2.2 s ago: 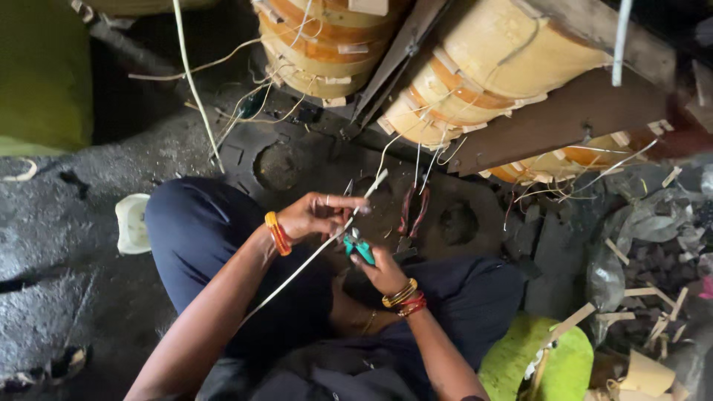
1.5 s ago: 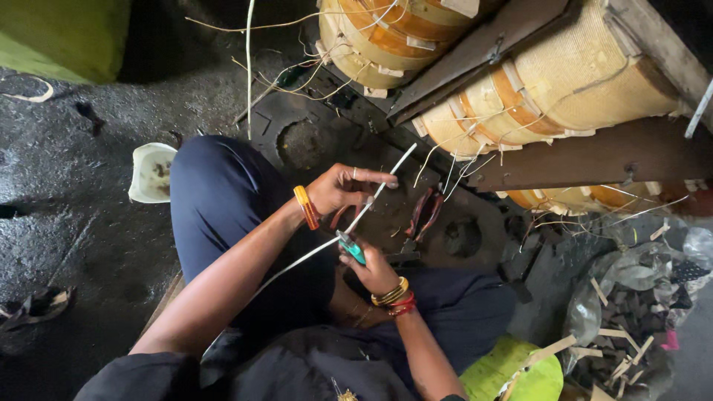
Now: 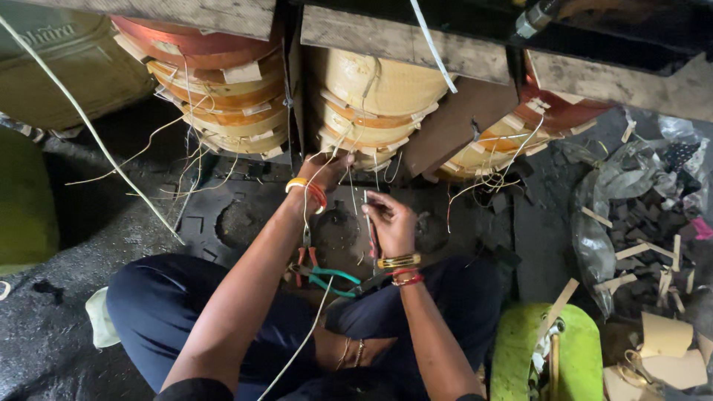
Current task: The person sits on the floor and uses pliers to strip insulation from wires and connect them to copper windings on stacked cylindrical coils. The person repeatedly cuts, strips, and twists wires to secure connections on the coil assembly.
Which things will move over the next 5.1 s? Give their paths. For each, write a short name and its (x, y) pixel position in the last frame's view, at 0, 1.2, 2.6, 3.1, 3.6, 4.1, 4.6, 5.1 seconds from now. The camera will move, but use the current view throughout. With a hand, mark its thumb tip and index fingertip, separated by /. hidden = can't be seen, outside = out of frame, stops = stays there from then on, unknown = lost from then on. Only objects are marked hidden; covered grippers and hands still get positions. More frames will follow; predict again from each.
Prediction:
short white sleeve piece: (368, 214) (355, 240) (351, 230) (352, 236) (352, 236) (352, 233) (353, 202) (354, 198)
right hand: (364, 207)/(365, 195) (352, 229)/(351, 214) (350, 226)/(350, 212) (350, 229)/(349, 214) (351, 227)/(349, 214) (350, 224)/(349, 213) (349, 178)/(348, 175) (352, 172)/(347, 170)

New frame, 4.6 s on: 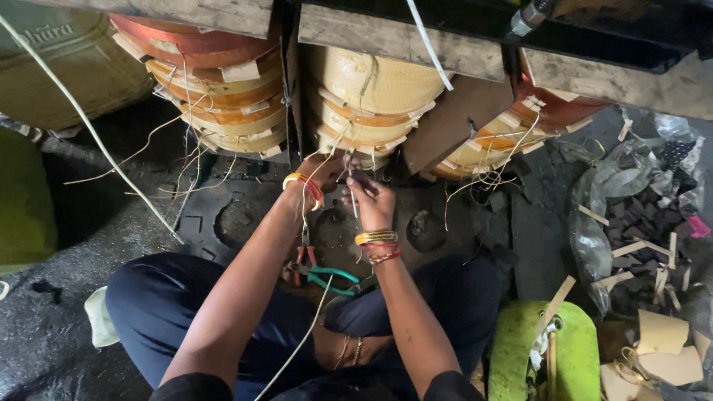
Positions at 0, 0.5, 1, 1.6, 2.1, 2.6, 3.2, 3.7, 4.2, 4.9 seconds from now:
short white sleeve piece: (354, 202) (355, 197) (358, 197) (351, 183) (344, 183) (345, 193) (341, 195) (338, 185) (338, 178) (342, 175)
left hand: (354, 155)/(353, 160) (357, 155)/(358, 156) (355, 156)/(353, 160) (350, 159)/(351, 169) (347, 154)/(343, 162) (343, 160)/(338, 157) (340, 159)/(336, 159) (334, 167)/(337, 175) (335, 163)/(340, 171) (343, 183)/(348, 172)
right hand: (349, 177)/(349, 175) (353, 171)/(348, 170) (348, 179)/(349, 175) (345, 178)/(338, 180) (341, 185)/(339, 180) (343, 190)/(340, 186) (341, 189)/(335, 191) (335, 195)/(332, 197) (334, 197)/(331, 201) (357, 199)/(357, 193)

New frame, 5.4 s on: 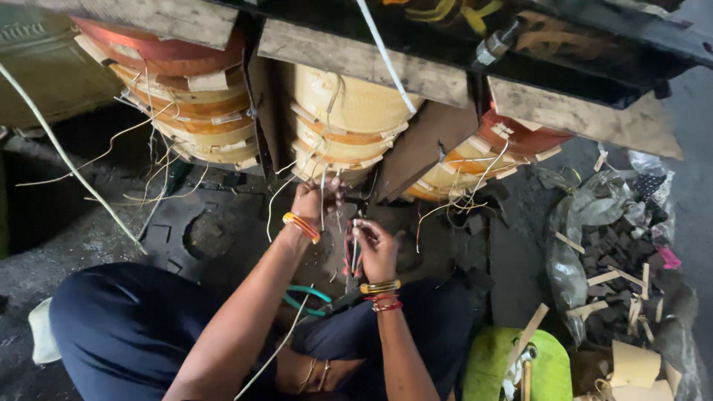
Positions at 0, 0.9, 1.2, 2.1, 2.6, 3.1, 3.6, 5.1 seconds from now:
short white sleeve piece: (355, 250) (343, 256) (343, 254) (349, 218) (342, 216) (339, 212) (341, 203) (339, 186)
right hand: (355, 233)/(355, 225) (339, 245)/(338, 238) (339, 245)/(338, 237) (344, 195)/(343, 193) (341, 194)/(339, 190) (337, 196)/(338, 191) (336, 204)/(334, 200) (341, 200)/(338, 202)

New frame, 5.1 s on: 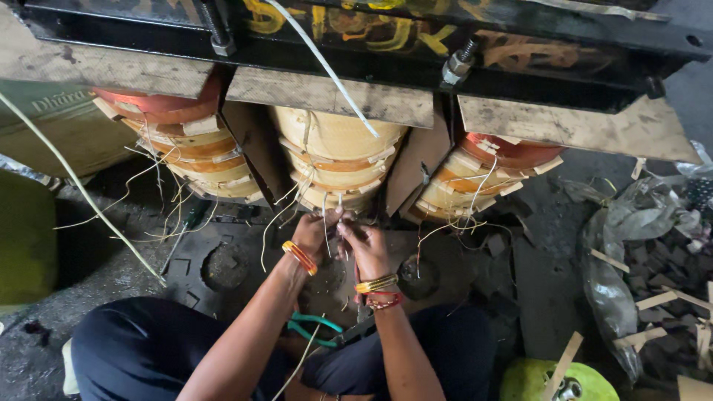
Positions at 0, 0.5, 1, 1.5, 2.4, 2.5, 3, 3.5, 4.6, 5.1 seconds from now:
left hand: (340, 208)/(348, 219) (339, 207)/(349, 214) (321, 202)/(327, 200) (344, 212)/(335, 216) (311, 219)/(329, 213) (308, 226)/(328, 222) (313, 210)/(316, 206) (321, 202)/(327, 197) (331, 208)/(332, 196) (326, 196)/(326, 192)
right hand: (343, 228)/(341, 231) (337, 232)/(338, 227) (345, 225)/(342, 221) (336, 219)/(332, 217) (336, 216)/(333, 208) (336, 215)/(334, 207) (331, 213)/(328, 206) (334, 202)/(329, 201) (336, 212)/(336, 200) (338, 210)/(346, 203)

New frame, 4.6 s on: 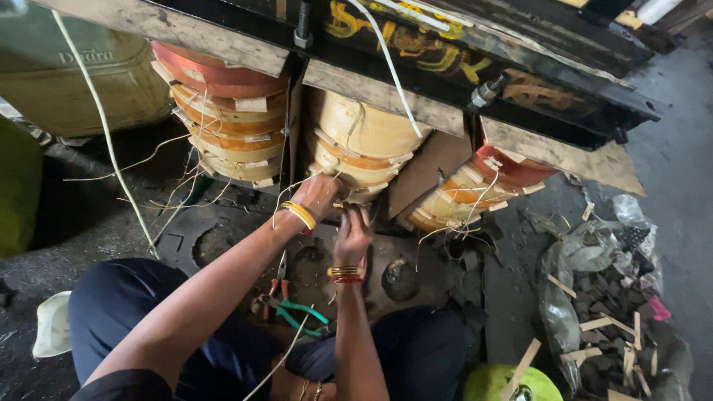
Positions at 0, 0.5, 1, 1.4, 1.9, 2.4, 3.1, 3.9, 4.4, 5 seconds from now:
green-handled cutting pliers: (304, 319) (304, 319) (304, 319) (304, 319) (304, 319) (304, 319) (304, 319) (297, 287) (300, 258) (318, 248)
left hand: (337, 206)/(340, 194) (333, 194)/(333, 190) (339, 199)/(343, 194) (340, 193)/(342, 191) (339, 197)/(340, 193) (340, 193)/(342, 191) (344, 192)/(341, 194) (339, 196)/(343, 193) (340, 197)/(349, 188) (338, 204)/(345, 194)
right hand: (347, 208)/(347, 197) (347, 207)/(355, 201) (349, 207)/(354, 200) (344, 195)/(340, 199) (341, 197)/(338, 192) (338, 203)/(350, 193) (341, 207)/(340, 199) (292, 292)/(296, 285) (307, 240)/(304, 238) (319, 236)/(316, 244)

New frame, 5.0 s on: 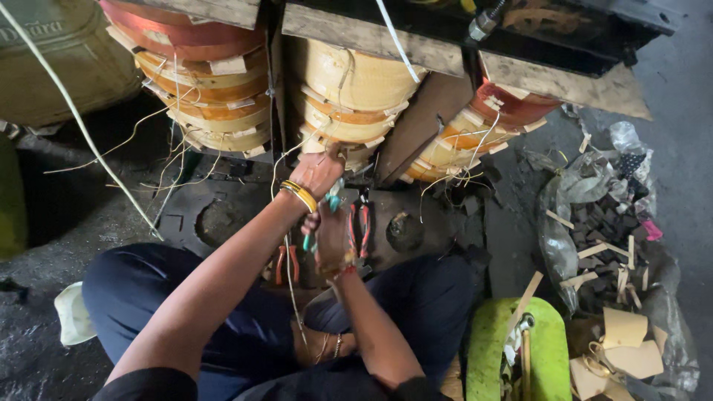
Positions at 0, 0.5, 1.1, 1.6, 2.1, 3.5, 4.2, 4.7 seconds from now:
green-handled cutting pliers: (323, 209) (335, 249) (325, 245) (312, 272) (322, 251) stops
left hand: (335, 163)/(340, 153) (349, 162)/(354, 152) (302, 133)/(295, 106) (310, 146)/(310, 136) (329, 134)/(326, 125) (343, 164)/(352, 170) (333, 175)/(339, 186) (328, 187)/(329, 193)
right hand: (320, 198)/(318, 206) (324, 238)/(328, 241) (325, 253)/(342, 238) (342, 288)/(336, 276) (366, 277)/(360, 265) (371, 135)/(369, 126) (363, 158)/(354, 147) (355, 180)/(349, 169)

